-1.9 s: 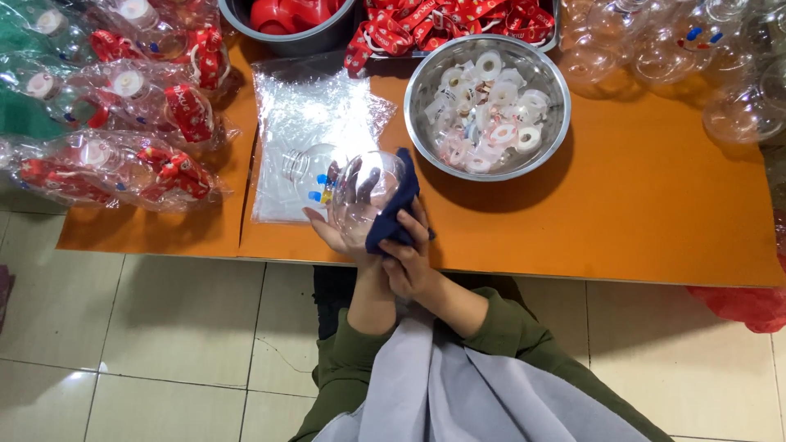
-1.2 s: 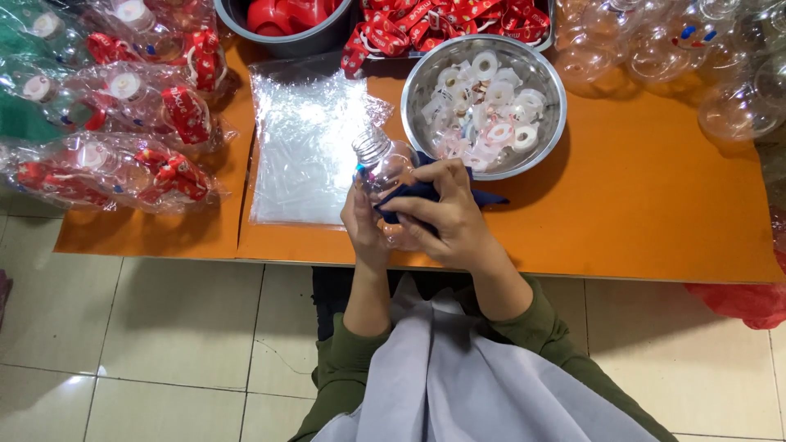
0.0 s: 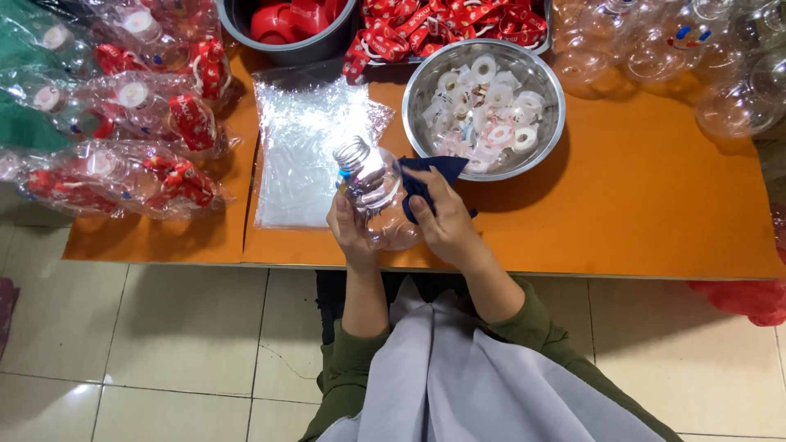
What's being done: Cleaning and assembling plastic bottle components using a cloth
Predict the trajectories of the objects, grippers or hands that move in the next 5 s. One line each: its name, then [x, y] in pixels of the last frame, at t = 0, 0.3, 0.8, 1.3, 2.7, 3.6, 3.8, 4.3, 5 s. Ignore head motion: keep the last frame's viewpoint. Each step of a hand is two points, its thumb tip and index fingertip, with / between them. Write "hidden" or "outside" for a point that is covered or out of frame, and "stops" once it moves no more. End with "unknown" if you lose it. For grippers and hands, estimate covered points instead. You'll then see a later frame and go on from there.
clear plastic snowman bottle: [382, 196] [381, 191] [386, 202] [383, 195] [377, 201] [439, 192] [416, 182] [402, 206] [420, 219]
dark blue cloth: [429, 180] [432, 185] [428, 189] [432, 184] [433, 199] [490, 176] [467, 178] [440, 188] [457, 204]
left hand: [339, 196]/[364, 171] [349, 195]/[361, 168] [346, 204]/[373, 178] [349, 196]/[370, 169] [320, 210]/[348, 167] [422, 208]/[410, 179] [410, 212]/[386, 155] [413, 227]/[377, 170] [407, 259]/[405, 165]
right hand: [415, 201]/[402, 174] [376, 234]/[376, 212] [420, 205]/[406, 196] [412, 204]/[420, 189] [448, 202]/[439, 194] [530, 198]/[519, 190] [479, 189]/[476, 170] [445, 209]/[431, 197] [449, 192]/[438, 191]

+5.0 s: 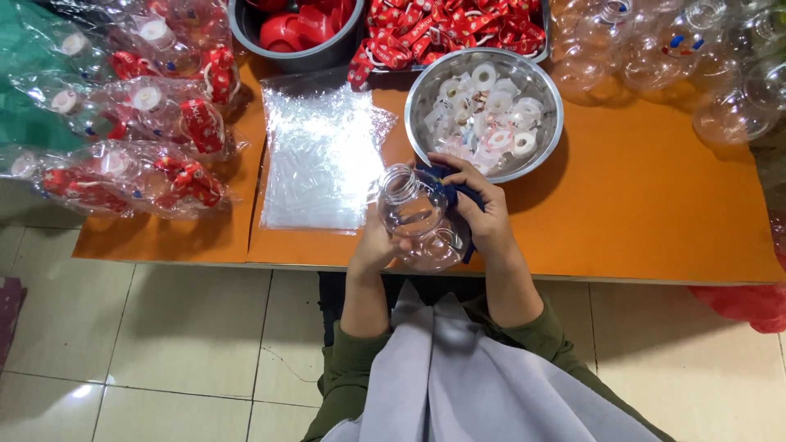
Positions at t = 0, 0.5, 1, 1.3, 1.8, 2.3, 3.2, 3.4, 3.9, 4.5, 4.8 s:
clear plastic snowman bottle: [421, 219] [407, 188] [404, 191] [417, 203] [403, 185] [408, 192] [397, 197] [384, 187] [381, 188] [362, 177] [370, 176]
dark blue cloth: [457, 203] [436, 193] [442, 197] [452, 199] [419, 198] [451, 188] [436, 194] [424, 189] [413, 187] [419, 186] [425, 193]
left hand: [409, 256]/[407, 166] [384, 193]/[395, 167] [380, 200]/[388, 175] [389, 206]/[408, 178] [380, 191]/[380, 169] [375, 203]/[399, 178] [352, 198]/[386, 177] [346, 185]/[389, 163] [347, 190]/[385, 165] [327, 191]/[374, 167] [329, 188]/[376, 169]
right hand: [449, 190]/[439, 190] [446, 200]/[437, 179] [435, 198]/[433, 186] [450, 187]/[435, 176] [404, 210]/[406, 203] [440, 179]/[470, 156] [441, 176]/[430, 178] [427, 208]/[422, 192] [404, 217]/[401, 197] [402, 219]/[402, 196] [399, 244]/[397, 223]

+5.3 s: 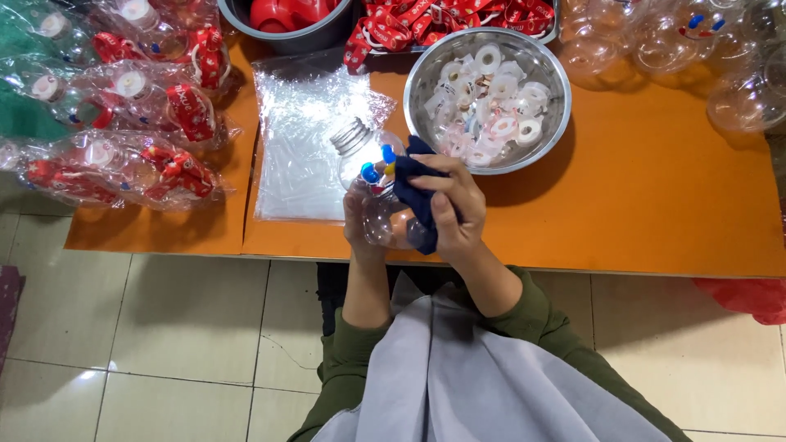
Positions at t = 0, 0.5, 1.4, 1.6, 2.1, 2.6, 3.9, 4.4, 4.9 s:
clear plastic snowman bottle: [384, 187] [390, 201] [414, 236] [421, 241] [395, 188] [392, 185] [397, 180] [427, 238] [390, 191]
dark blue cloth: [418, 192] [431, 188] [436, 189] [430, 193] [419, 188] [405, 170] [418, 180] [454, 202] [429, 199]
left hand: [350, 193]/[377, 163] [351, 204]/[382, 173] [389, 236]/[419, 217] [381, 225]/[410, 206] [376, 188]/[386, 172] [372, 187]/[385, 170] [364, 180]/[391, 167] [370, 189]/[420, 187] [349, 174]/[386, 164]
right hand: [441, 198]/[412, 181] [454, 169]/[430, 160] [440, 172]/[411, 172] [428, 173]/[413, 189] [422, 170]/[423, 167] [408, 178]/[403, 146] [411, 187]/[418, 151] [463, 208]/[444, 172] [428, 186]/[425, 166]

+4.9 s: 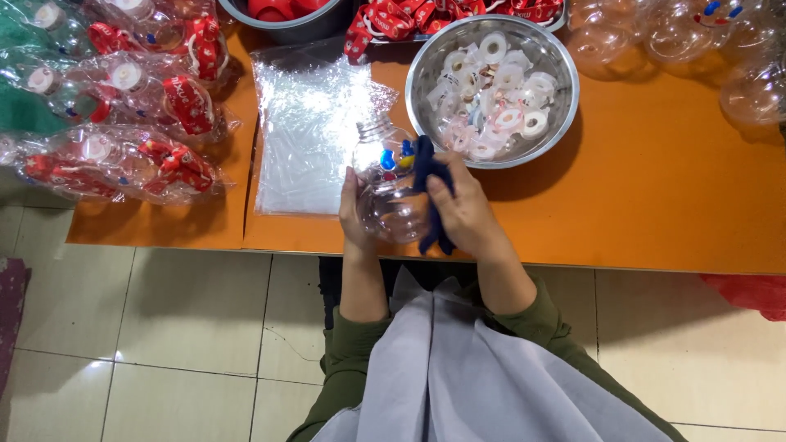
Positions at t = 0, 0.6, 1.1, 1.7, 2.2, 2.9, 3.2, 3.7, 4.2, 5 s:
clear plastic snowman bottle: [392, 184] [396, 173] [414, 176] [389, 174] [380, 167] [385, 178] [378, 159] [397, 173] [419, 171] [366, 171]
dark blue cloth: [432, 193] [438, 178] [437, 160] [424, 160] [422, 176] [427, 189] [416, 187] [443, 180] [471, 176] [429, 165]
left hand: [350, 167]/[388, 157] [361, 176]/[387, 159] [393, 181]/[393, 157] [360, 176]/[373, 158] [350, 176]/[363, 157] [332, 161]/[379, 157] [338, 179]/[362, 151] [362, 179]/[388, 153] [389, 175]/[406, 157] [328, 179]/[379, 147]
right hand: [432, 180]/[428, 159] [421, 178]/[428, 176] [412, 155]/[418, 148] [408, 158]/[407, 154] [384, 199]/[386, 190] [441, 175]/[427, 169] [401, 210]/[402, 199] [456, 174]/[442, 155] [481, 166]/[471, 153] [416, 195]/[415, 167]

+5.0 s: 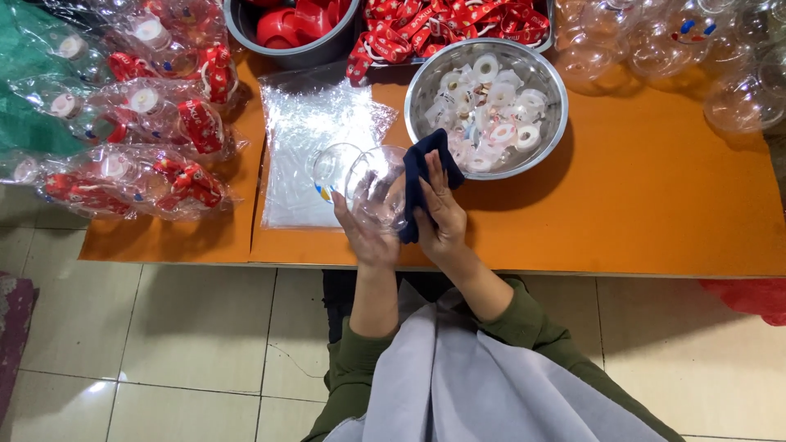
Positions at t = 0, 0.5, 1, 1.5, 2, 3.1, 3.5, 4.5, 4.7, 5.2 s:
clear plastic snowman bottle: [368, 184] [355, 178] [373, 173] [396, 196] [412, 214] [425, 200] [418, 173] [419, 205] [405, 192] [406, 182]
dark blue cloth: [427, 177] [411, 213] [411, 196] [433, 189] [456, 212] [462, 202] [442, 193] [457, 208] [441, 203] [431, 205]
left hand: [332, 192]/[380, 162] [332, 198]/[346, 170] [376, 188]/[356, 170] [414, 214]/[385, 176] [406, 229]/[407, 175] [421, 216]/[417, 169] [399, 188]/[400, 155] [374, 207]/[412, 179] [367, 194]/[399, 170] [389, 190]/[407, 181]
right hand: [416, 205]/[414, 179] [424, 219]/[424, 194] [398, 224]/[392, 207] [437, 190]/[424, 174] [454, 199]/[437, 190] [459, 189]/[448, 185] [426, 203]/[428, 196] [450, 180]/[439, 177] [439, 183]/[432, 178] [415, 208]/[420, 202]

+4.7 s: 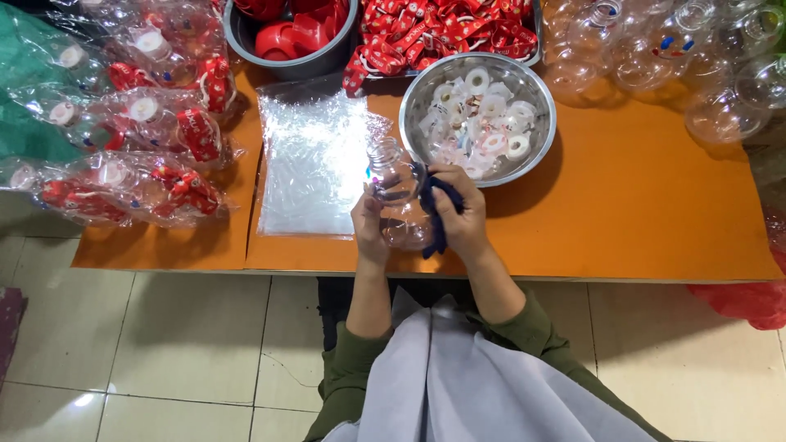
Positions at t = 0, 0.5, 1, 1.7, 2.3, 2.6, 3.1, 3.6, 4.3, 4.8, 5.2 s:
clear plastic snowman bottle: [402, 196] [402, 187] [410, 210] [385, 182] [384, 194] [372, 184] [338, 179] [389, 183] [443, 251] [419, 216] [380, 181]
dark blue cloth: [437, 206] [427, 209] [453, 220] [424, 202] [432, 193] [413, 206] [388, 217] [423, 190] [455, 207] [455, 201] [399, 189]
left hand: [365, 198]/[395, 175] [386, 194]/[404, 186] [372, 190]/[408, 168] [388, 195]/[382, 167] [347, 191]/[399, 173] [336, 202]/[377, 171] [304, 203]/[335, 170] [402, 190]/[382, 175] [430, 254]/[440, 213] [411, 219]/[419, 207] [379, 186]/[384, 185]
right hand: [435, 186]/[428, 182] [411, 211]/[416, 205] [450, 189]/[437, 188] [404, 232]/[412, 209] [443, 207]/[433, 171] [400, 239]/[426, 185] [382, 253]/[388, 210] [411, 221]/[407, 185] [470, 212]/[424, 191] [449, 174]/[423, 181] [407, 215]/[384, 183]

